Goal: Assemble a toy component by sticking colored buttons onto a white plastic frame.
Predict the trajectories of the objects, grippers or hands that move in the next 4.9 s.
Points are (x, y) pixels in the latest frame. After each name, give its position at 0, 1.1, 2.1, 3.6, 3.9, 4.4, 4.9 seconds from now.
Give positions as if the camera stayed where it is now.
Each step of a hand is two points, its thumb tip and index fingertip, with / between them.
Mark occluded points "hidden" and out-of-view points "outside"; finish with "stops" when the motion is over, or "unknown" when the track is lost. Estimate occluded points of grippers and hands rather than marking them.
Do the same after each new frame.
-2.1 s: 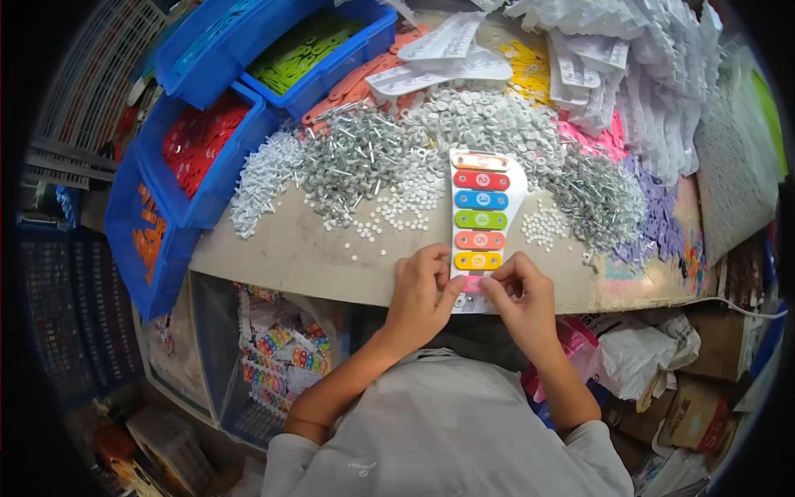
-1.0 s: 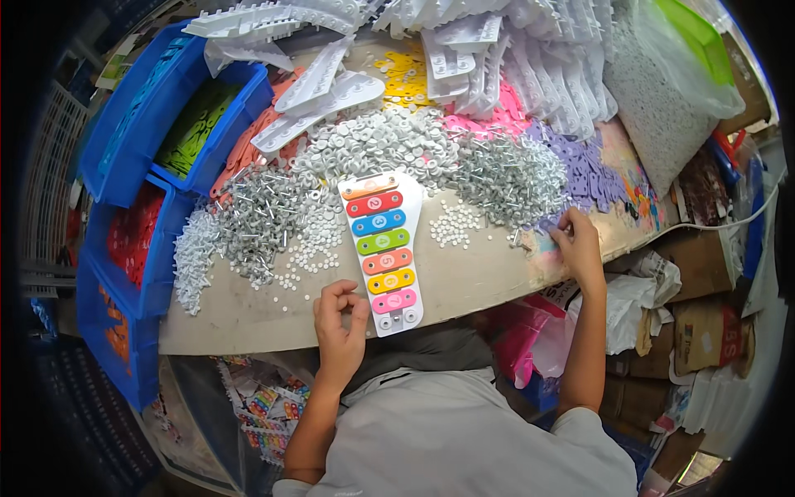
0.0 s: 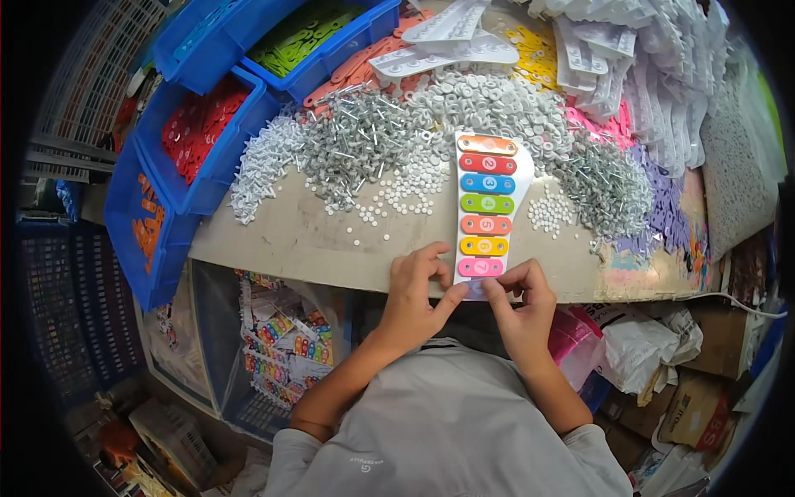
left hand: (457, 285)/(445, 246) (263, 202)/(262, 196) (426, 178)/(430, 178) (478, 147)/(458, 148) (466, 162)/(452, 153) (280, 172)/(278, 169) (285, 178)/(281, 175)
right hand: (486, 282)/(501, 285) (511, 267)/(514, 272) (588, 218)/(591, 207) (509, 148)/(527, 158) (575, 157)/(579, 161) (635, 228)/(639, 222) (637, 232)/(640, 231)

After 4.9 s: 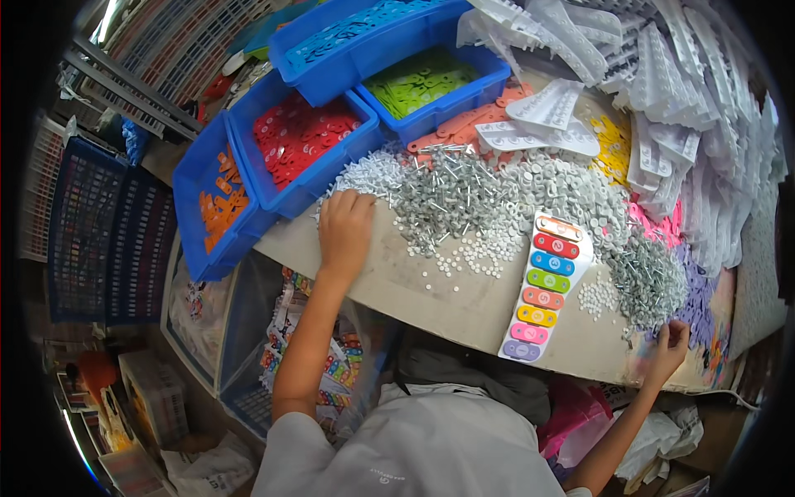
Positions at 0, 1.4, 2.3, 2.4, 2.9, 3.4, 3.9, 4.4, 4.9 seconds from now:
left hand: (374, 208)/(371, 205) (521, 242)/(525, 240) (546, 236)/(540, 237) (547, 235)/(536, 231) (547, 240)/(526, 232) (454, 204)/(451, 201) (397, 201)/(399, 194) (398, 202)/(398, 196) (387, 204)/(383, 202)
right hand: (667, 325)/(670, 324) (599, 271)/(599, 264) (576, 248)/(587, 249) (578, 246)/(593, 244) (568, 247)/(580, 237) (669, 295)/(671, 296) (661, 331)/(662, 331) (674, 333)/(670, 335) (582, 270)/(579, 277)

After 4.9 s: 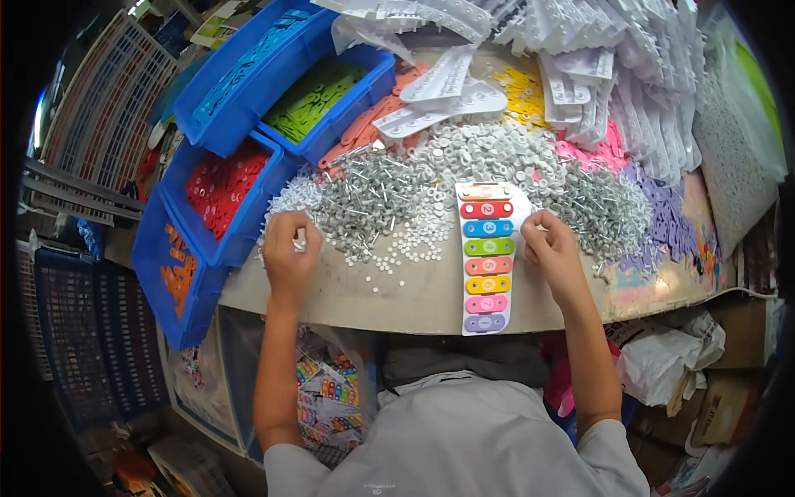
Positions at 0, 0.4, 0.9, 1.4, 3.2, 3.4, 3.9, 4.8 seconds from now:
left hand: (311, 226)/(307, 226) (443, 230)/(445, 228) (478, 223)/(460, 213) (487, 225)/(471, 205) (305, 212)/(299, 211) (387, 242)/(385, 232) (470, 249)/(473, 245) (487, 244)/(478, 232)
right hand: (523, 225)/(524, 233) (511, 221)/(524, 220) (506, 221)/(526, 200) (508, 219)/(525, 203) (645, 253)/(647, 253) (655, 249)/(656, 249) (520, 245)/(516, 245) (513, 239)/(517, 249)

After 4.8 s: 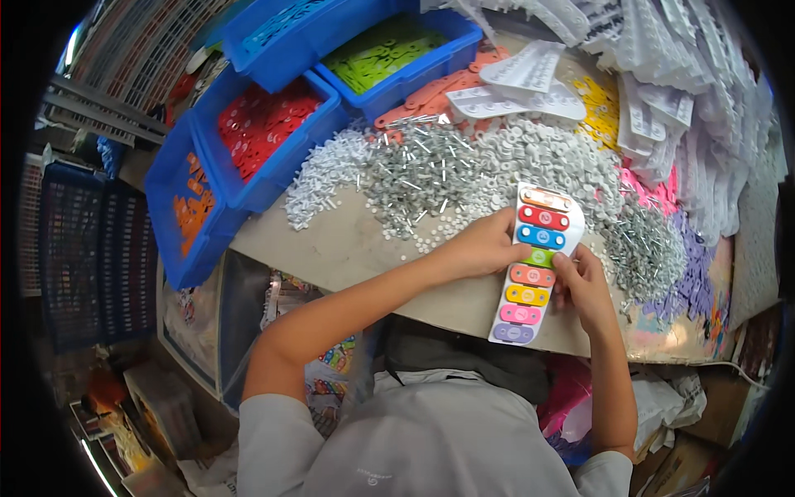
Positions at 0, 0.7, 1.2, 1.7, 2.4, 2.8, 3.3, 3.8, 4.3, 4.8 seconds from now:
left hand: (531, 251)/(523, 235) (366, 166)/(366, 167) (376, 174)/(368, 173) (365, 179)/(356, 178) (491, 280)/(498, 278) (514, 269)/(513, 268) (515, 273)/(508, 262) (514, 272)/(504, 275) (535, 269)/(522, 235) (530, 269)/(529, 233)
right hand: (557, 252)/(556, 263) (678, 295)/(680, 292) (663, 307)/(666, 307) (662, 310)/(665, 311) (566, 290)/(561, 285) (551, 274)/(553, 283) (549, 271)/(549, 284) (546, 273)/(543, 291) (550, 272)/(547, 294) (548, 268)/(543, 287)

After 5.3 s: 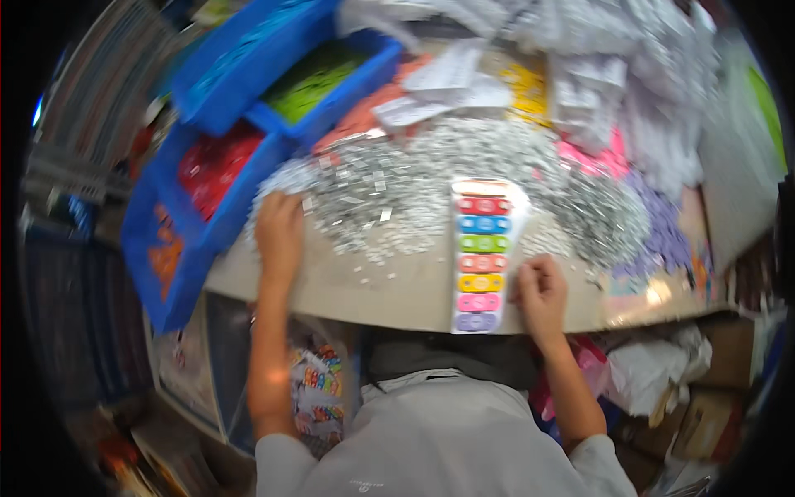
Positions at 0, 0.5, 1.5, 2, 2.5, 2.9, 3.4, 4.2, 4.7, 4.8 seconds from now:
left hand: (299, 208)/(298, 199) (286, 203)/(283, 197) (458, 282)/(462, 280) (468, 282)/(456, 263) (487, 282)/(470, 252) (473, 279)/(462, 251) (298, 222)/(304, 211) (311, 217)/(307, 213) (457, 290)/(463, 282) (460, 292)/(466, 285)
right hand: (523, 267)/(523, 274) (638, 282)/(643, 279) (504, 283)/(510, 278) (502, 283)/(512, 281) (501, 278)/(498, 273) (512, 272)/(506, 268) (634, 277)/(639, 267) (643, 275)/(647, 273) (522, 287)/(529, 281) (509, 291)/(516, 287)

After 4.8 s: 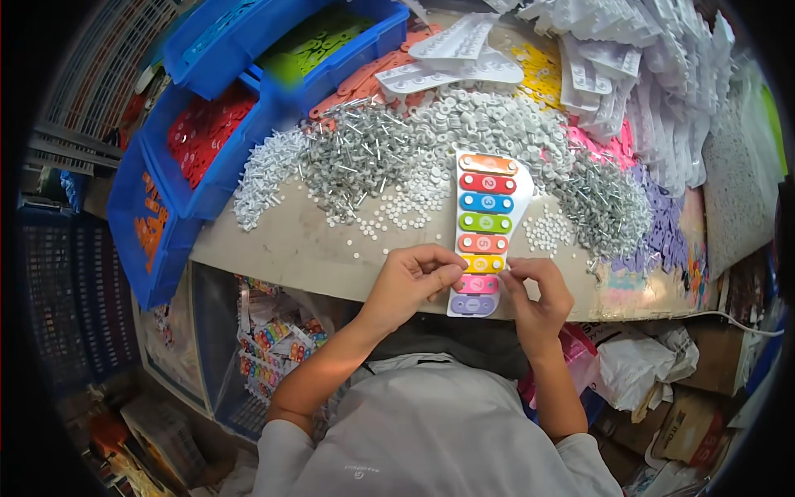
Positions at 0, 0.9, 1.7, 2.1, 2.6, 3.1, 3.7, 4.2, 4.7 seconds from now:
left hand: (457, 272)/(463, 265) (481, 281)/(473, 249) (275, 207)/(279, 195) (279, 201)/(275, 194) (417, 265)/(413, 251) (454, 303)/(462, 296) (462, 307)/(458, 293) (479, 302)/(463, 264) (476, 299)/(466, 282)
right hand: (508, 275)/(515, 271) (494, 283)/(498, 287) (649, 262)/(655, 255) (647, 260)/(653, 257) (651, 272)/(654, 267) (652, 273)/(655, 270) (499, 312)/(497, 306) (498, 301)/(509, 297) (497, 295)/(495, 279)

